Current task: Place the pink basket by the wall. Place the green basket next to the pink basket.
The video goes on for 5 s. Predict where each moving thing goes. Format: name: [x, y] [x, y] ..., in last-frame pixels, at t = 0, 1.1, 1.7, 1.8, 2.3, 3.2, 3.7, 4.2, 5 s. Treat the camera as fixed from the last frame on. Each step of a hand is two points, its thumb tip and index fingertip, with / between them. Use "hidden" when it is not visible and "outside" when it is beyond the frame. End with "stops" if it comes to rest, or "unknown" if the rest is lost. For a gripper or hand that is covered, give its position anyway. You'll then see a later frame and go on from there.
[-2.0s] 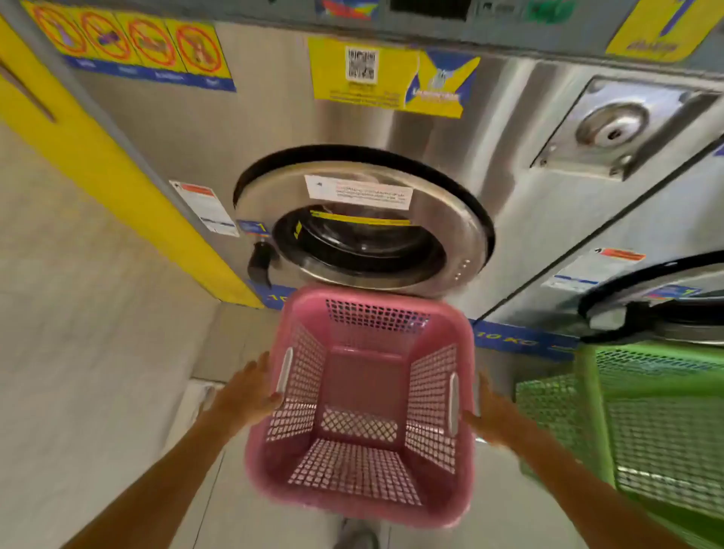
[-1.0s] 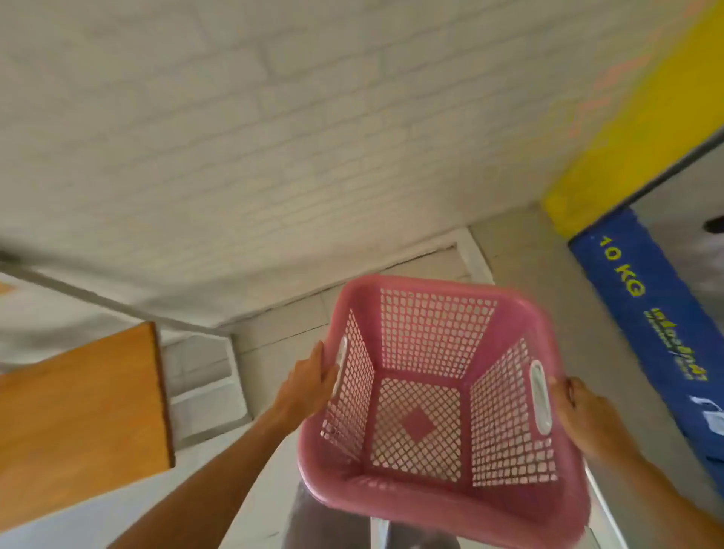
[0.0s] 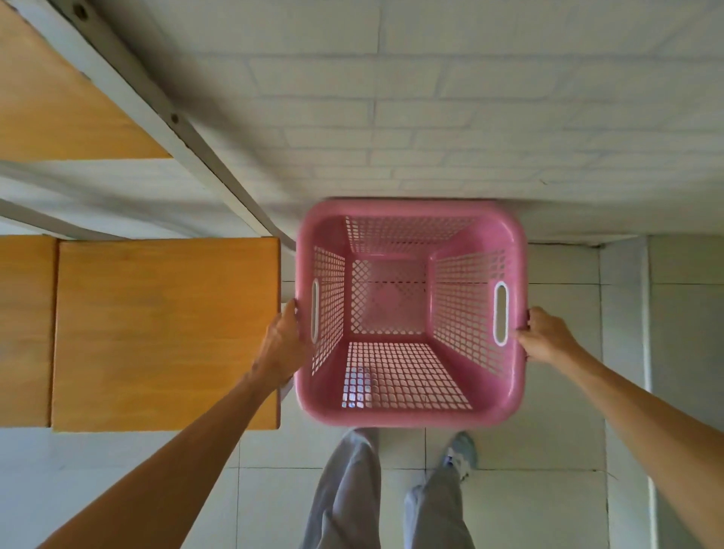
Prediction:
pink laundry basket: [405, 311] [355, 295] stops
left hand: [305, 335]/[302, 313] outside unknown
right hand: [517, 334]/[521, 326] outside unknown

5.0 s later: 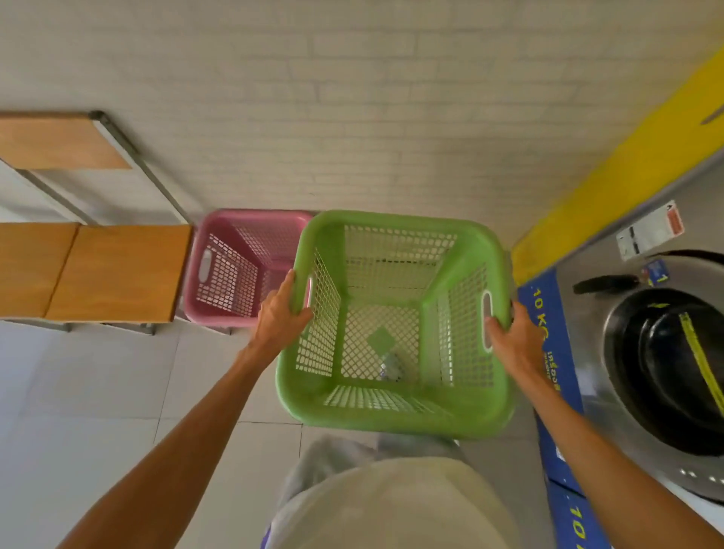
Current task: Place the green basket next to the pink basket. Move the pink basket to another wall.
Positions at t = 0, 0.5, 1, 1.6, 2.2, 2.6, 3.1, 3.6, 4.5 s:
pink laundry basket: [243, 268] [243, 268] [243, 268] [243, 268] [275, 285] [278, 287] [244, 280] [115, 365] outside
green laundry basket: [394, 326] [391, 299] [390, 278] [392, 271] stops
left hand: [308, 311]/[292, 271] [324, 290]/[321, 262] [331, 278]/[332, 259] [317, 266]/[314, 252] [199, 263]/[188, 250] [200, 263]/[190, 244] [98, 265]/[79, 241] outside outside
right hand: [490, 317]/[499, 309] [459, 295]/[460, 296] [453, 282]/[453, 280] [418, 264]/[429, 254] [298, 263]/[315, 252] [299, 266]/[312, 243] [257, 211]/[261, 188] outside outside

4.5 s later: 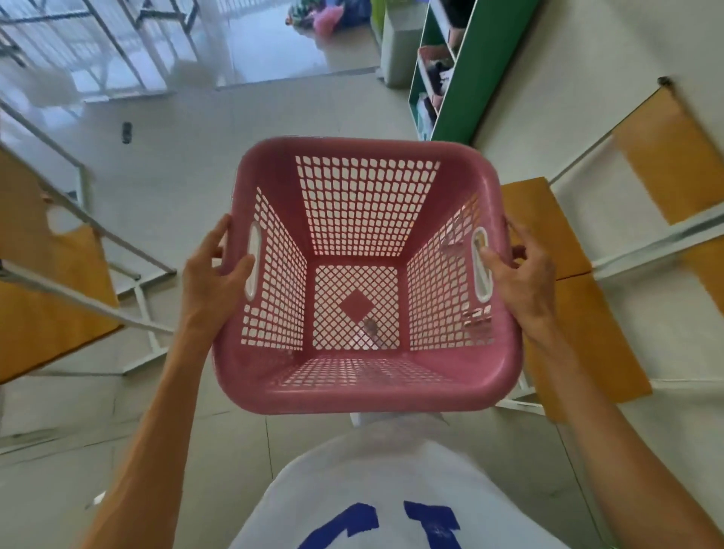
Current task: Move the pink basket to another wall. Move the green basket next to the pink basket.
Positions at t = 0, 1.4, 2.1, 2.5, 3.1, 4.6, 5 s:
pink laundry basket: [364, 283] outside [488, 101] [487, 123] [494, 105] hidden hidden
left hand: [253, 248]/[227, 205] outside [473, 60]/[487, 58] [467, 91]/[482, 85] [480, 81]/[492, 78] [641, 170]/[686, 199] [653, 264]/[701, 292]
right hand: [484, 237]/[505, 208] [517, 6]/[547, 8] [512, 131]/[525, 136] [503, 153]/[514, 156] [514, 131]/[521, 143] [556, 260]/[534, 327] [540, 375]/[519, 445]

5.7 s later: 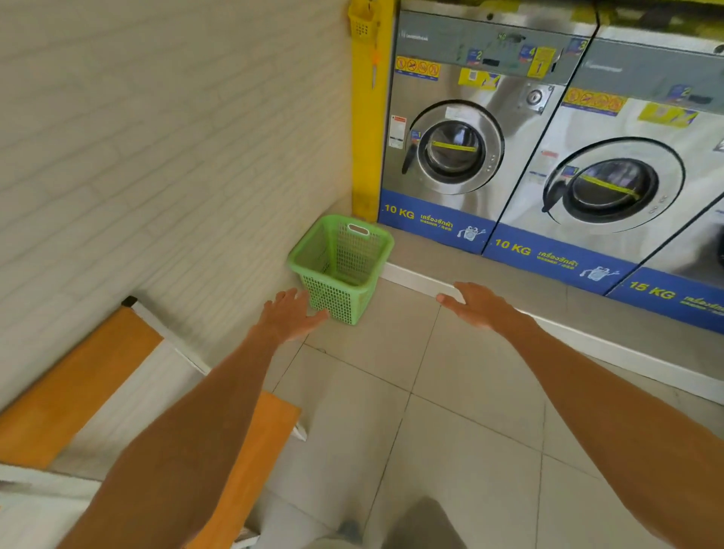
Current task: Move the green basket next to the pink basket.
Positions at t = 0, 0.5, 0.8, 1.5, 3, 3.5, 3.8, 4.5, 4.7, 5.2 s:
green laundry basket: [339, 267] [339, 267] [339, 267] [339, 267] [413, 341] [446, 487] outside outside outside outside
left hand: [325, 314]/[306, 291] [365, 243]/[339, 237] [352, 233]/[325, 234] [343, 231]/[324, 242] [508, 326]/[525, 354] [617, 502]/outside outside unknown
right hand: [439, 297]/[455, 285] [436, 202]/[443, 196] [403, 179]/[402, 171] [370, 195]/[367, 189] [360, 265]/[349, 274] [377, 405]/[353, 423] outside outside unknown

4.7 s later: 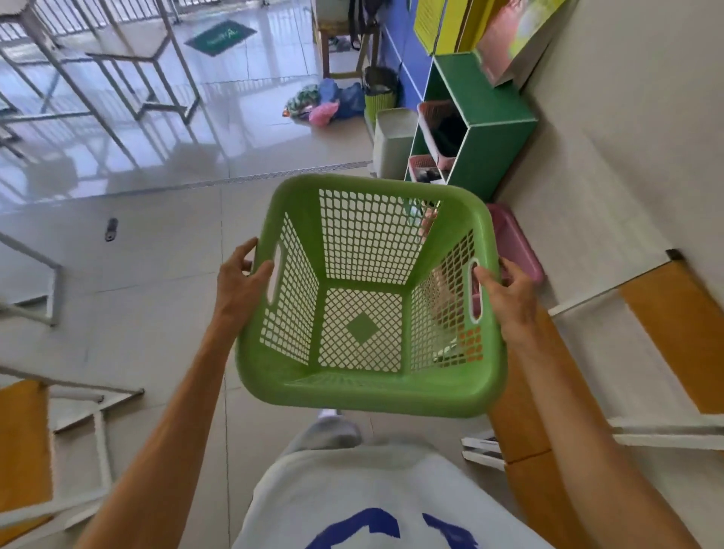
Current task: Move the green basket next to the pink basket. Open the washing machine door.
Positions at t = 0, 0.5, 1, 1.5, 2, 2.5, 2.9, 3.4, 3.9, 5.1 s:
green laundry basket: [369, 299] [443, 226] [504, 200] [508, 217] [477, 259] [470, 269] [464, 267] [464, 267] [464, 267] hidden
left hand: [270, 251]/[256, 226] [398, 135]/[401, 116] [503, 96]/[511, 85] [508, 121]/[519, 112] [477, 187]/[484, 181] [464, 208]/[473, 198] [491, 182]/[491, 183] [516, 164]/[530, 166] [561, 242]/[596, 259] outside
right hand: [476, 260]/[486, 253] [548, 214]/[562, 219] [596, 199]/[600, 213] [574, 210]/[579, 220] [518, 265]/[526, 272] [498, 274]/[511, 286] [525, 225]/[530, 244] [540, 211]/[520, 222] [523, 337]/[505, 385] outside

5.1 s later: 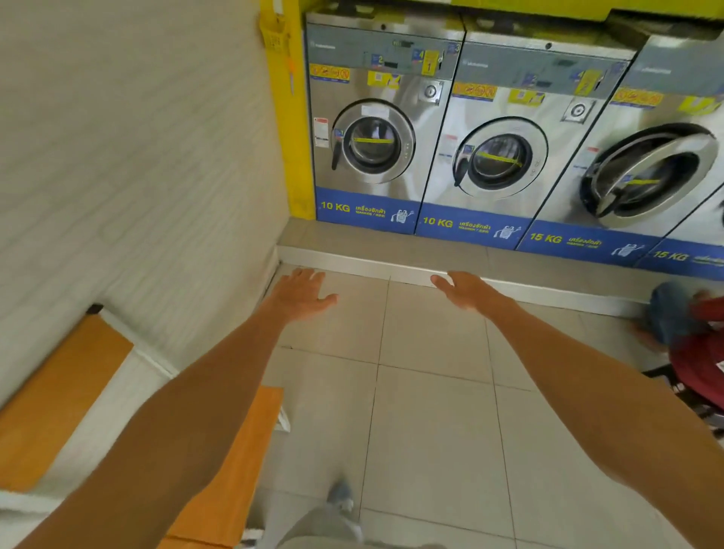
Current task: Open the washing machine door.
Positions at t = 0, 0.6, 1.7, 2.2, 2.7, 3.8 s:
round washing machine door: [501, 157] [501, 157] [501, 157] [504, 157] [505, 160] [542, 183]
left hand: [335, 295]/[320, 272] [372, 197]/[361, 188] [443, 123]/[441, 117] [459, 127]/[463, 122] [453, 131]/[459, 122] [449, 146]/[446, 137]
right hand: [433, 276]/[449, 276] [445, 195]/[458, 194] [470, 147]/[477, 150] [469, 155]/[472, 159] [474, 162]/[475, 166] [541, 187]/[551, 196]

